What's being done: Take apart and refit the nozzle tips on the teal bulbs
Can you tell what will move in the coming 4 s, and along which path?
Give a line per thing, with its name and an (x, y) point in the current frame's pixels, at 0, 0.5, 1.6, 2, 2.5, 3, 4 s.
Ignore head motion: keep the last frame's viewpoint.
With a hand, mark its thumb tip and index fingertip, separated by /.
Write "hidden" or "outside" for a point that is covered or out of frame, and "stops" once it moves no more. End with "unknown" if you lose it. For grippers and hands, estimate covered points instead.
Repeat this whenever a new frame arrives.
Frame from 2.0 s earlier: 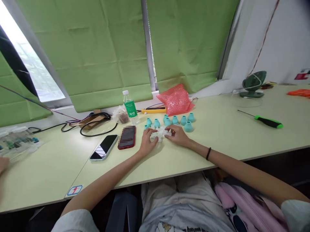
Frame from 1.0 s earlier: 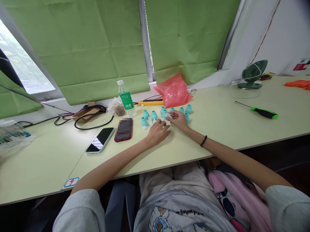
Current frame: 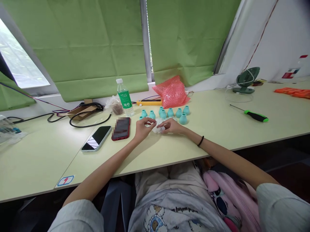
teal bulb: (183, 119) (183, 119) (183, 119) (182, 119) (182, 119) (174, 131) (173, 135)
left hand: (156, 125)/(157, 124) (158, 129)/(160, 129) (160, 127)/(159, 125) (158, 128)/(157, 128) (162, 134)/(162, 128) (163, 137)/(164, 129) (164, 132)/(165, 132)
right hand: (163, 133)/(157, 127) (163, 136)/(159, 131) (161, 131)/(157, 125) (171, 118)/(172, 106) (179, 123)/(181, 117) (175, 135)/(170, 129) (171, 137)/(171, 134)

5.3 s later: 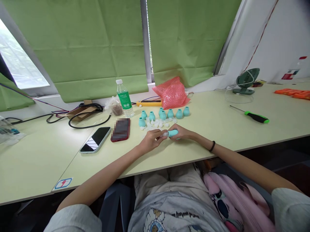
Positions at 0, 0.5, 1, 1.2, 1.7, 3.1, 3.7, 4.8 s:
translucent white nozzle base: (166, 134) (169, 138) (167, 136) (163, 129) (166, 122) (165, 129) (165, 132) (166, 135)
translucent white nozzle tip: hidden hidden hidden hidden (145, 126) (161, 128) (161, 130) (162, 134)
left hand: (166, 138)/(169, 132) (168, 143)/(172, 137) (167, 140)/(170, 133) (161, 131)/(162, 123) (144, 128)/(144, 126) (159, 129)/(160, 126) (160, 133)/(160, 128) (162, 137)/(161, 135)
right hand: (172, 139)/(173, 139) (175, 142)/(175, 142) (173, 141)/(173, 141) (169, 136)/(170, 136) (168, 127)/(170, 130) (169, 133)/(167, 131) (168, 135)/(168, 133) (169, 137)/(170, 137)

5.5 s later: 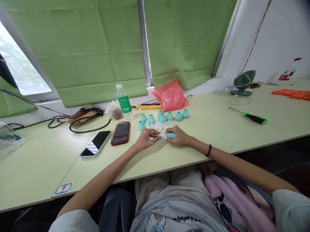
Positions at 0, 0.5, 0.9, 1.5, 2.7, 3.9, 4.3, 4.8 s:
teal bulb: (171, 135) (184, 114) (186, 120) stops
translucent white nozzle base: (166, 135) (181, 109) (186, 112) stops
translucent white nozzle tip: (162, 135) (180, 105) (187, 109) stops
translucent white nozzle base: hidden hidden hidden (151, 131) (164, 137) (163, 137) (163, 137) (161, 133)
left hand: (161, 137)/(162, 134) (147, 126)/(148, 125) (153, 134)/(157, 130) (153, 130)/(156, 126) (163, 142)/(163, 133) (162, 141)/(162, 132) (163, 140)/(162, 132) (162, 136)/(161, 132)
right hand: (167, 139)/(166, 137) (179, 113)/(180, 112) (183, 115)/(186, 114) (176, 130)/(175, 129) (164, 135)/(163, 136) (162, 136)/(161, 137) (162, 135)/(162, 137) (163, 134)/(160, 133)

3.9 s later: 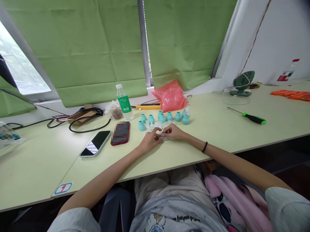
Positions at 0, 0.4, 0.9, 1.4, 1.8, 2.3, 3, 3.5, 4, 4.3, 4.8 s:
teal bulb: (162, 119) (162, 119) (162, 119) (162, 119) (162, 116) (165, 129) (166, 132) (166, 132) (169, 125) (168, 126) (168, 128)
translucent white nozzle base: (163, 137) (163, 137) (161, 133) (159, 129) (158, 128) (157, 129) (158, 132) (159, 134) (161, 123) (161, 125) (160, 127)
left hand: (162, 141)/(162, 132) (162, 140)/(162, 132) (162, 136)/(161, 132) (158, 129)/(159, 127) (157, 131)/(157, 126) (156, 130)/(156, 129) (159, 133)/(159, 136) (161, 136)/(160, 137) (155, 135)/(158, 129) (158, 137)/(164, 130) (157, 134)/(157, 129)
right hand: (162, 136)/(161, 137) (162, 135)/(162, 137) (163, 134)/(160, 133) (162, 117)/(166, 112) (160, 116)/(162, 113) (162, 130)/(161, 127) (163, 135)/(161, 132) (163, 139)/(161, 136) (164, 125)/(165, 126) (162, 127)/(164, 129) (163, 130)/(164, 130)

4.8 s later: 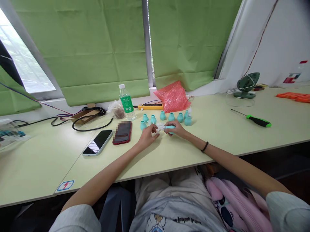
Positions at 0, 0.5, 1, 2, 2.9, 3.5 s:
left hand: (159, 134)/(159, 129) (156, 127)/(155, 126) (156, 128)/(157, 126) (159, 135)/(159, 136) (158, 133)/(158, 130) (157, 131)/(157, 126)
right hand: (165, 131)/(166, 131) (166, 131)/(166, 130) (164, 132)/(164, 130) (164, 137)/(165, 136) (164, 135)/(168, 138) (162, 132)/(163, 134)

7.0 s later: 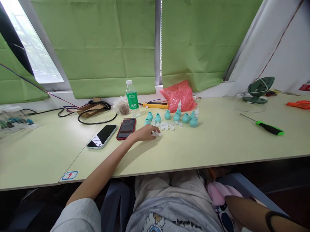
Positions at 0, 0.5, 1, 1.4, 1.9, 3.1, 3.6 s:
translucent white nozzle base: (156, 133) (160, 131) (161, 135) (162, 135) (164, 135) stops
left hand: (155, 137)/(160, 134) (163, 135)/(159, 131) (164, 138)/(162, 135) stops

